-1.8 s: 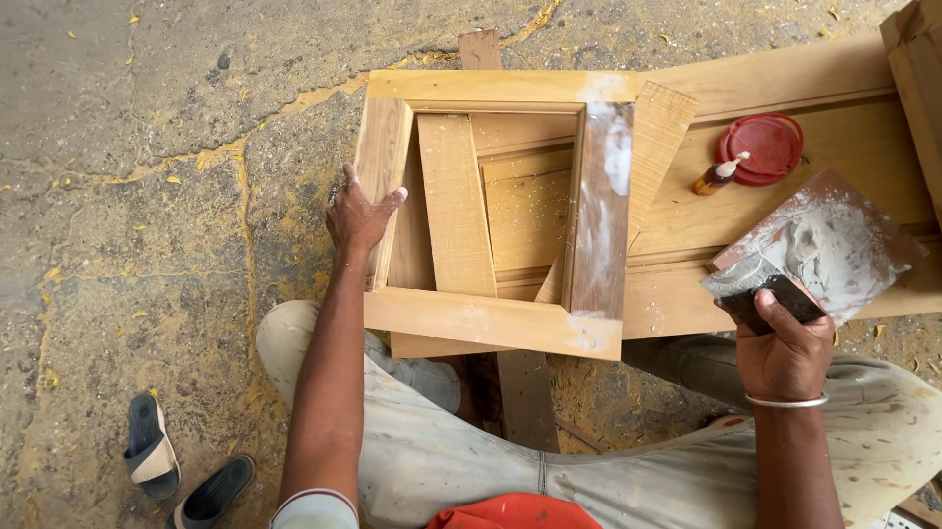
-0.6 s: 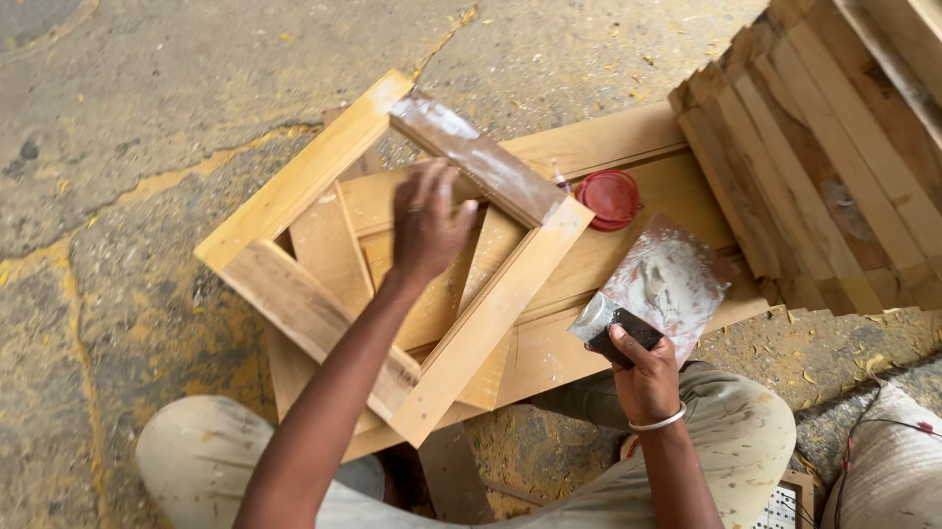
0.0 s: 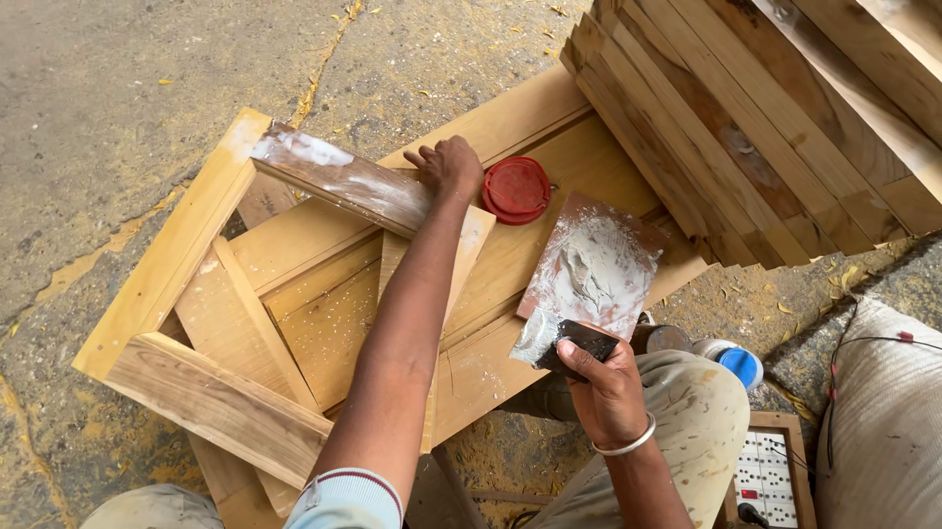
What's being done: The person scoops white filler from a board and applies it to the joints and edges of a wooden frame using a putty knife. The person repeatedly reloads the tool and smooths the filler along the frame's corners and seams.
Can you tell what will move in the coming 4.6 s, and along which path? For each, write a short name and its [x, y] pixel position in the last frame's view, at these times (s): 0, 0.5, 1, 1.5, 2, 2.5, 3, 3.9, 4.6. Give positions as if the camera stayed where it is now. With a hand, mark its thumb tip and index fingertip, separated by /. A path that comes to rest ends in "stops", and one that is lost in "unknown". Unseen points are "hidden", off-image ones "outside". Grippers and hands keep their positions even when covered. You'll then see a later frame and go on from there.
square wooden frame: [287, 301] [287, 301] [287, 301] [346, 287] [313, 294] [284, 298] [252, 304] [246, 315] [264, 304]
putty knife: [562, 342] [601, 345] [630, 332] [517, 377] [355, 455] [381, 419] [344, 489] [367, 427] [349, 437]
small glue bottle with white nozzle: [525, 185] [610, 165] stops
left hand: [456, 153]/[458, 161] [617, 140]/[611, 154] [592, 167]/[581, 136] [193, 324]/[104, 309] [187, 344]/[105, 341] [186, 338]/[103, 344] [180, 330]/[105, 344] [180, 336]/[99, 348] [189, 334]/[104, 341]
right hand: [567, 346]/[561, 340] [608, 346]/[597, 329] [634, 335]/[632, 322] [512, 376]/[512, 363] [373, 462]/[348, 448] [386, 434]/[383, 418] [350, 474]/[346, 471] [373, 421]/[375, 410] [353, 453]/[351, 455]

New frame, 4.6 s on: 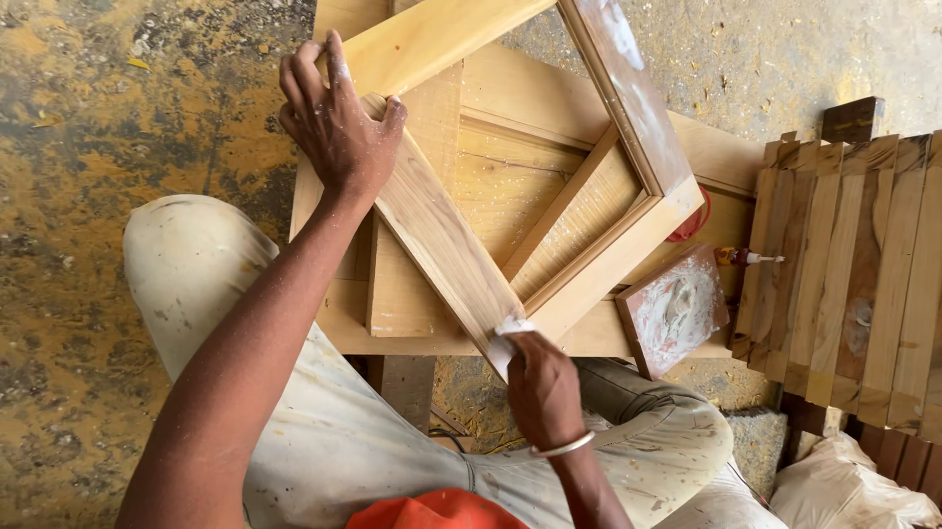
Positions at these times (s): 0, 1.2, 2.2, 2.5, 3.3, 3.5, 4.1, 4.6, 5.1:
square wooden frame: [515, 154] [565, 146] [519, 165] [520, 167] [518, 191] [551, 206] [559, 192] [572, 198] [516, 181]
putty knife: [515, 329] [690, 429] [580, 314] [562, 366] [613, 357] [626, 364] [677, 396] [586, 393] [607, 345]
left hand: [392, 107]/[324, 37] [491, 273]/[503, 223] [374, 99]/[321, 50] [384, 106]/[329, 59] [362, 238]/[320, 245] [427, 311]/[411, 314] outside/[548, 477] [473, 352]/[502, 271] [531, 362]/[516, 287]
right hand: [517, 346]/[500, 344] [691, 432]/[690, 420] [592, 327]/[578, 307] [578, 371]/[564, 356] [618, 363]/[617, 350] [627, 364]/[627, 348] [689, 401]/[683, 382] [584, 394]/[585, 373] [617, 360]/[613, 339]

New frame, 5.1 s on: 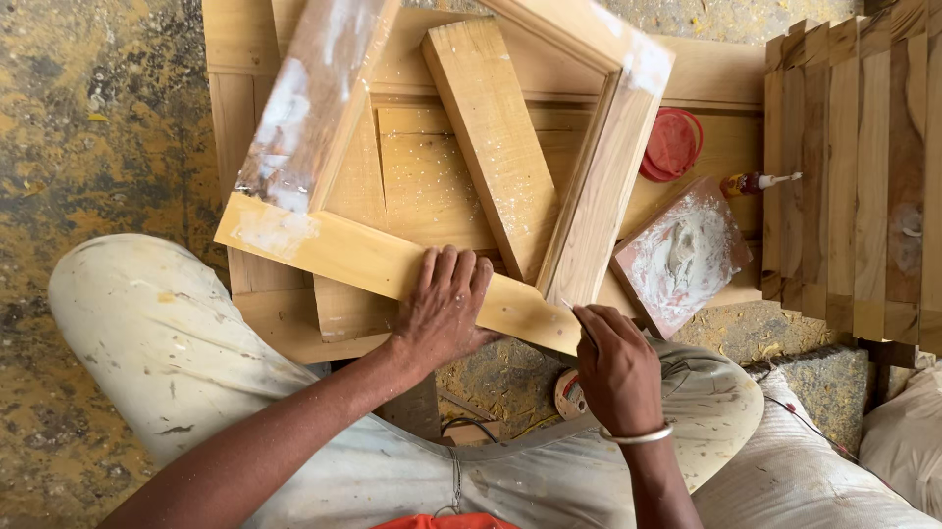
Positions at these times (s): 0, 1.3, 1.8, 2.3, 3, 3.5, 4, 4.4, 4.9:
square wooden frame: [449, 147] [422, 137] [424, 142] [425, 136] [427, 136] [427, 136] [397, 127] [390, 121] [412, 116]
putty knife: [575, 314] [582, 292] [564, 303] [540, 327] [552, 303] [594, 293] [485, 297] [603, 316] [563, 316]
left hand: [505, 339]/[476, 262] [506, 328]/[471, 250] [510, 330]/[471, 250] [505, 329]/[474, 249] [508, 332]/[471, 253] [500, 331]/[467, 249] [447, 311]/[414, 225] [444, 311]/[413, 230] [447, 316]/[421, 227]
right hand: [587, 330]/[581, 307] [595, 311]/[579, 307] [571, 317]/[552, 310] [561, 321]/[545, 306] [561, 318]/[550, 309] [587, 311]/[570, 301] [511, 300]/[481, 296] [600, 323]/[586, 311] [559, 322]/[553, 309]

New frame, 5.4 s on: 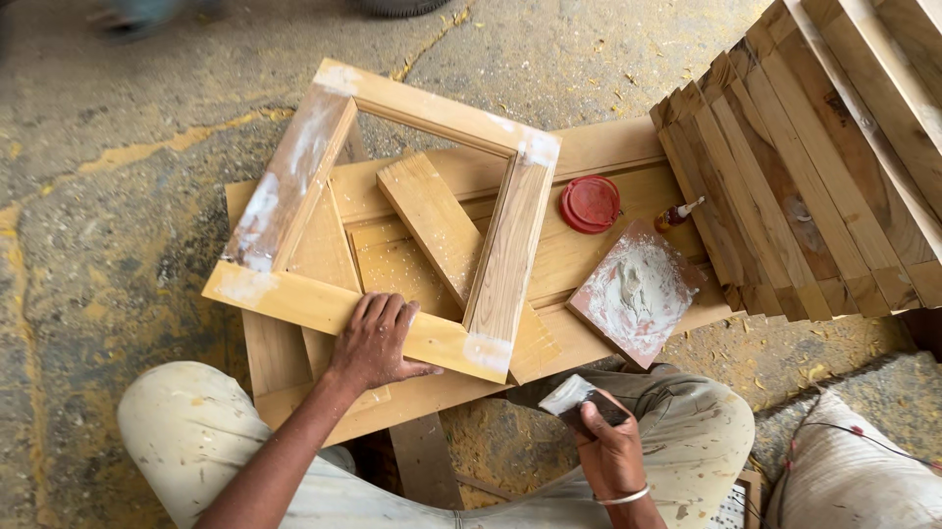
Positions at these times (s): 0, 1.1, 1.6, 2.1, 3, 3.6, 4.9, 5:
square wooden frame: [390, 217] [419, 249] [428, 262] stops
putty knife: [581, 404] [602, 376] [603, 370] hidden hidden [550, 348] [573, 345] [573, 345]
left hand: [440, 374]/[408, 305] [503, 388]/[461, 338] [270, 259]/[251, 250] [218, 255]/[217, 271] [178, 277]/[178, 264] [300, 368]/[292, 337] [413, 210]/[403, 160] [428, 230]/[438, 149]
right hand: [588, 403]/[581, 389] [615, 377]/[609, 351] [604, 349]/[599, 335] [540, 348]/[539, 338] [428, 331]/[428, 322] [569, 345]/[570, 337] [294, 495]/[227, 395] [397, 234]/[392, 203]

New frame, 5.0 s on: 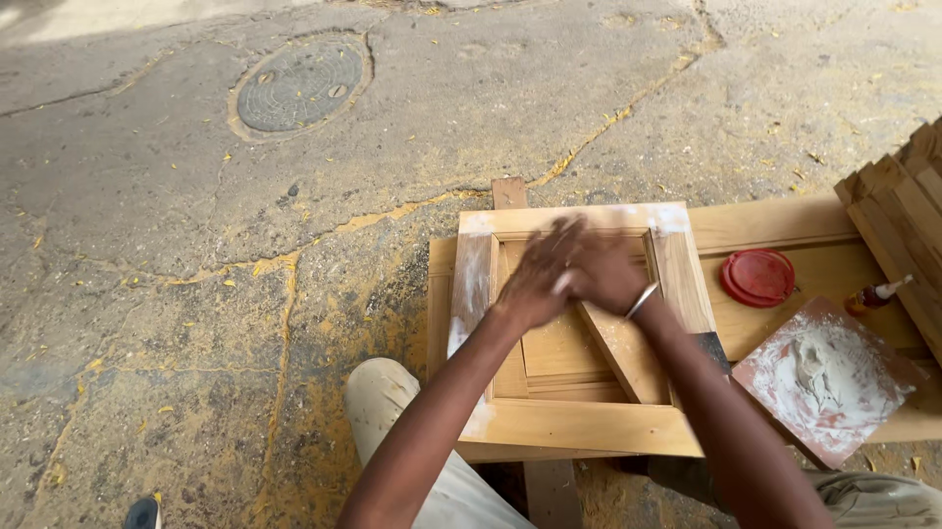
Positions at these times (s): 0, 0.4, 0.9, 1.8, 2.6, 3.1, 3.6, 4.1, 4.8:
square wooden frame: [581, 323] [581, 323] [581, 323] [581, 323] [561, 328] [570, 329] [585, 296] [578, 310] [534, 301]
putty knife: [711, 353] [711, 353] [711, 353] [711, 353] [674, 357] [728, 341] [888, 340] [901, 350] [840, 349]
left hand: [579, 280]/[588, 214] [616, 291]/[630, 231] [594, 289]/[580, 237] [615, 332]/[603, 275] [559, 475]/[558, 397] [538, 435]/[557, 396] [555, 381]/[546, 339] [605, 270]/[582, 278] [528, 215]/[520, 169]
right hand: [553, 282]/[550, 259] [521, 367]/[500, 306] [494, 487]/[459, 450] [675, 236]/[649, 199] [674, 357]/[706, 337] [756, 332]/[743, 337] [927, 349]/[910, 336] [941, 358]/[924, 345] [860, 348]/[847, 350]

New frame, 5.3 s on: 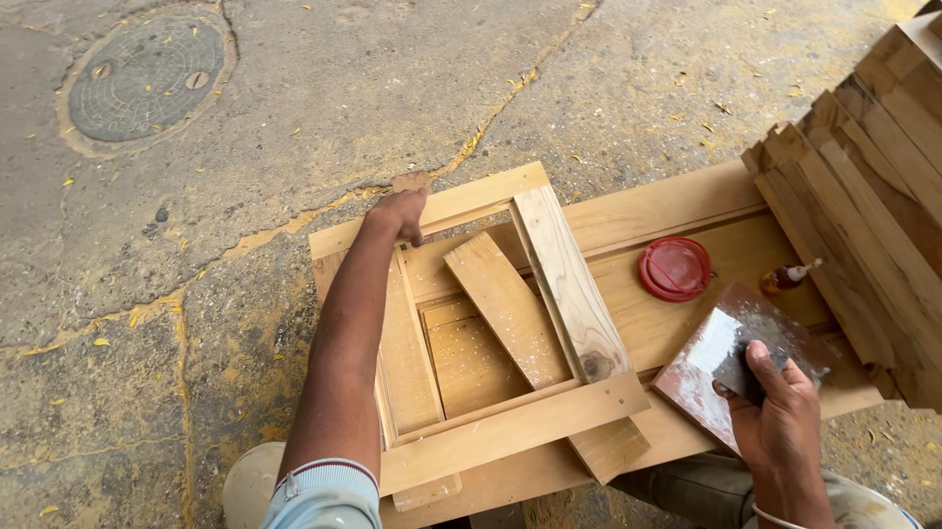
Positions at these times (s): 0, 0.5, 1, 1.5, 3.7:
square wooden frame: [474, 326] [484, 351] [466, 347] [460, 354] hidden
putty knife: [739, 357] [730, 343] [707, 362] [632, 386] [667, 434]
left hand: [414, 245]/[419, 194] [415, 271]/[410, 233] [436, 275]/[419, 210] [435, 285]/[420, 218] unknown
right hand: [758, 345]/[749, 341] [753, 335]/[745, 331] [710, 359]/[715, 351] [641, 414]/[622, 389] [659, 425]/[644, 417]

